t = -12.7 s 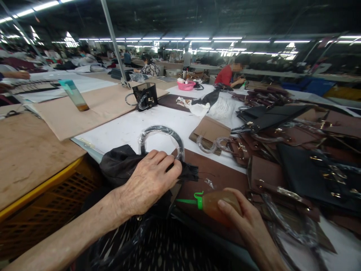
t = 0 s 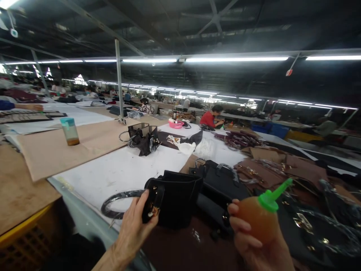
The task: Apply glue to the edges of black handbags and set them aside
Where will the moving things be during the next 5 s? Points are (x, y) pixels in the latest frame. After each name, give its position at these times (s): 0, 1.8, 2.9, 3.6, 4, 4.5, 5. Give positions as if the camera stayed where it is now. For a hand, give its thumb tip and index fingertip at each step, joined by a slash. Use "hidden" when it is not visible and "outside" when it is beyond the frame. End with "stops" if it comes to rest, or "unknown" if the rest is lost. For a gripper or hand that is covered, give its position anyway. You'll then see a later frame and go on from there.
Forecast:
glue bottle with green nozzle: (258, 218) (215, 173) (178, 172) (199, 160) (201, 172) (203, 173) (204, 173)
black handbag with wrapped handles: (174, 199) (171, 217) hidden (145, 203) (171, 210) (171, 214) (167, 214)
left hand: (152, 210)/(148, 192) (161, 259)/(176, 260) unknown
right hand: (265, 212)/(240, 202) (225, 167)/(210, 166) (186, 165)/(173, 169) (207, 152)/(191, 153) (209, 164)/(196, 167) (213, 165)/(198, 166) (213, 164)/(200, 164)

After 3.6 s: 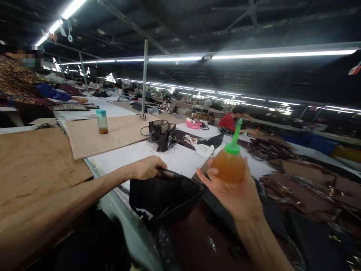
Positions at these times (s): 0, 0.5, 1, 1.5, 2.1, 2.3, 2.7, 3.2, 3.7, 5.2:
glue bottle with green nozzle: (230, 165) (229, 178) (232, 180) (232, 179) (229, 180) (230, 184) (229, 189) (247, 195) hidden (248, 224)
black handbag with wrapped handles: (165, 197) (189, 210) (189, 213) (186, 213) (184, 212) (187, 210) (188, 207) (192, 204) (163, 225) (154, 242)
left hand: (159, 176)/(165, 180) (185, 183)/(196, 181) (173, 203)/(179, 191) (138, 224)/(148, 208) (170, 191)/(165, 196) (176, 191)/(163, 178) (177, 179)/(172, 175) (180, 161)/(180, 167) (182, 186)/(181, 191) (178, 204)/(175, 209)
right hand: (240, 157)/(221, 155) (239, 171)/(224, 171) (245, 172)/(226, 171) (244, 172)/(227, 169) (240, 173)/(224, 170) (240, 177)/(225, 174) (237, 182)/(222, 180) (256, 188)/(236, 185) unknown

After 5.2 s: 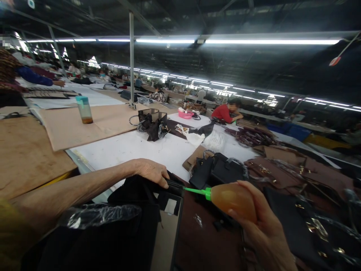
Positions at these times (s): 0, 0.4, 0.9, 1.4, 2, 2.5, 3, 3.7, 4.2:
glue bottle with green nozzle: (230, 200) (233, 203) (239, 200) (236, 195) (237, 189) (231, 192) (225, 200) (212, 209) (210, 215)
black handbag with wrapped handles: (141, 224) (141, 227) (146, 218) (153, 207) (163, 190) (162, 189) (162, 191) (157, 196) (152, 208)
left hand: (165, 188)/(163, 193) (166, 188)/(163, 193) (173, 176)/(169, 179) (177, 172)/(175, 176) (183, 165)/(178, 167) (182, 168)/(179, 169) (181, 173)/(181, 171) (173, 182)/(173, 182) (162, 201)/(167, 197)
right hand: (231, 204)/(238, 184) (232, 209)/(238, 187) (239, 203)/(245, 186) (238, 195)/(243, 182) (239, 189)/(244, 177) (232, 193)/(237, 180) (226, 201)/(231, 189) (212, 212)/(218, 198) (212, 215)/(216, 203)

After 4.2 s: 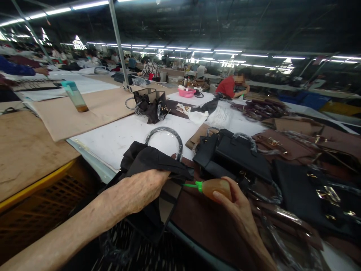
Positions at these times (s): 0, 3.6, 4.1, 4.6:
glue bottle with green nozzle: (215, 190) (206, 243) (207, 258) (206, 269)
black handbag with wrapped handles: (153, 188) hidden (139, 214) (139, 213)
right hand: (217, 190)/(222, 179) (207, 242)/(211, 224) (209, 248)/(207, 241) (208, 255)/(205, 249)

